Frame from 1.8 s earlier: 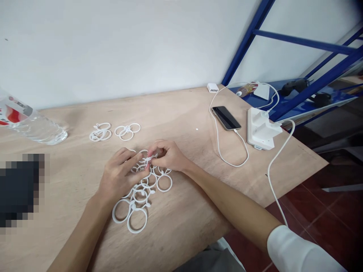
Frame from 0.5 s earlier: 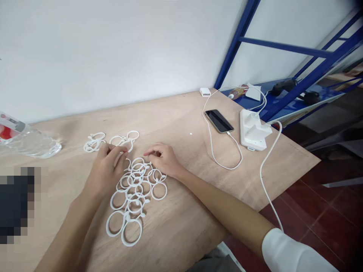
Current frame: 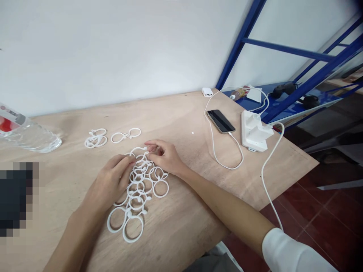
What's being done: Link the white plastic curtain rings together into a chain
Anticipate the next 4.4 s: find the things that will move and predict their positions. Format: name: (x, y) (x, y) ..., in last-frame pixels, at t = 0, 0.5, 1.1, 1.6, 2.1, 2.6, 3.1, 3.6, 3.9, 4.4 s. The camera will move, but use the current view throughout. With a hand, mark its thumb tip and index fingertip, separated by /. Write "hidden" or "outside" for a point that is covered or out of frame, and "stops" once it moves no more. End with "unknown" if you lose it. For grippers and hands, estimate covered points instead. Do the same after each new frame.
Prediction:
white plastic curtain ring: (138, 153) (138, 162) (137, 168) (140, 169) (140, 169) (140, 168) hidden hidden hidden hidden
white plastic curtain ring: (134, 132) (134, 132) (134, 132) (134, 132) (134, 132) (134, 132) (135, 132) (144, 147) (143, 152) (140, 158)
left hand: (133, 165)/(137, 161) (141, 170)/(137, 161) (141, 171)/(140, 161) (141, 173)/(141, 162) (141, 174)/(141, 164) (142, 174)/(140, 159) (132, 138)/(131, 136) (138, 153)/(138, 148) (147, 159)/(149, 153) (141, 162)/(139, 152)
right hand: (149, 155)/(143, 145) (149, 160)/(147, 157) (147, 164)/(144, 161) (146, 166)/(145, 165) (145, 168)/(146, 167) (147, 163)/(142, 164) (144, 153)/(145, 156) (147, 146)/(145, 145) (146, 159)/(142, 157) (145, 155)/(145, 154)

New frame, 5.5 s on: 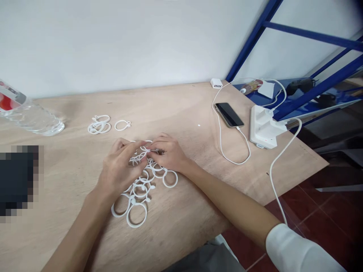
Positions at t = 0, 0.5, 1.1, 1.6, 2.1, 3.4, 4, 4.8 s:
white plastic curtain ring: (121, 125) (121, 125) (121, 125) (128, 130) (129, 136) (141, 158) stops
left hand: (144, 153)/(147, 142) (143, 154)/(147, 145) (126, 133)/(122, 127) (133, 133)/(131, 133) (136, 136)/(129, 127) (144, 161)/(146, 147) (144, 160)/(148, 149) (145, 161)/(150, 151)
right hand: (148, 150)/(146, 153) (147, 151)/(149, 157) (151, 148)/(148, 148) (151, 144)/(149, 145) (152, 143)/(149, 141) (147, 154)/(148, 156) (149, 155)/(148, 158) (149, 155)/(150, 160)

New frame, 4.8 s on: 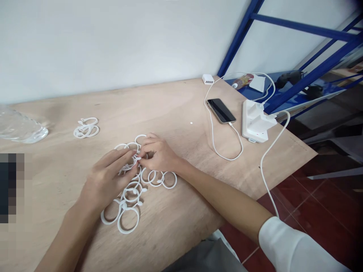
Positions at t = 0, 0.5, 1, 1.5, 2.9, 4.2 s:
white plastic curtain ring: (82, 131) (82, 131) (99, 134) (117, 137) (127, 162) hidden
left hand: (135, 163)/(138, 152) (117, 150)/(122, 147) unknown
right hand: (140, 157)/(140, 161) (136, 144)/(132, 135) (142, 136)/(138, 135) (136, 144)/(134, 136) (137, 158)/(136, 157) (141, 156)/(136, 159)

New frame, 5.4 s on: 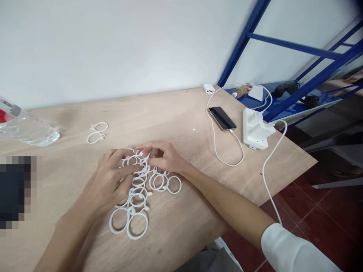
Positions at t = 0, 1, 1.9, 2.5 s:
white plastic curtain ring: (140, 159) (138, 162) (134, 170) hidden
left hand: (129, 170)/(142, 171) (140, 168)/(140, 151) (138, 173)/(140, 162) (101, 144)/(95, 137)
right hand: (147, 160)/(137, 149) (146, 159)/(143, 156) (140, 168)/(144, 169) (145, 163)/(141, 165)

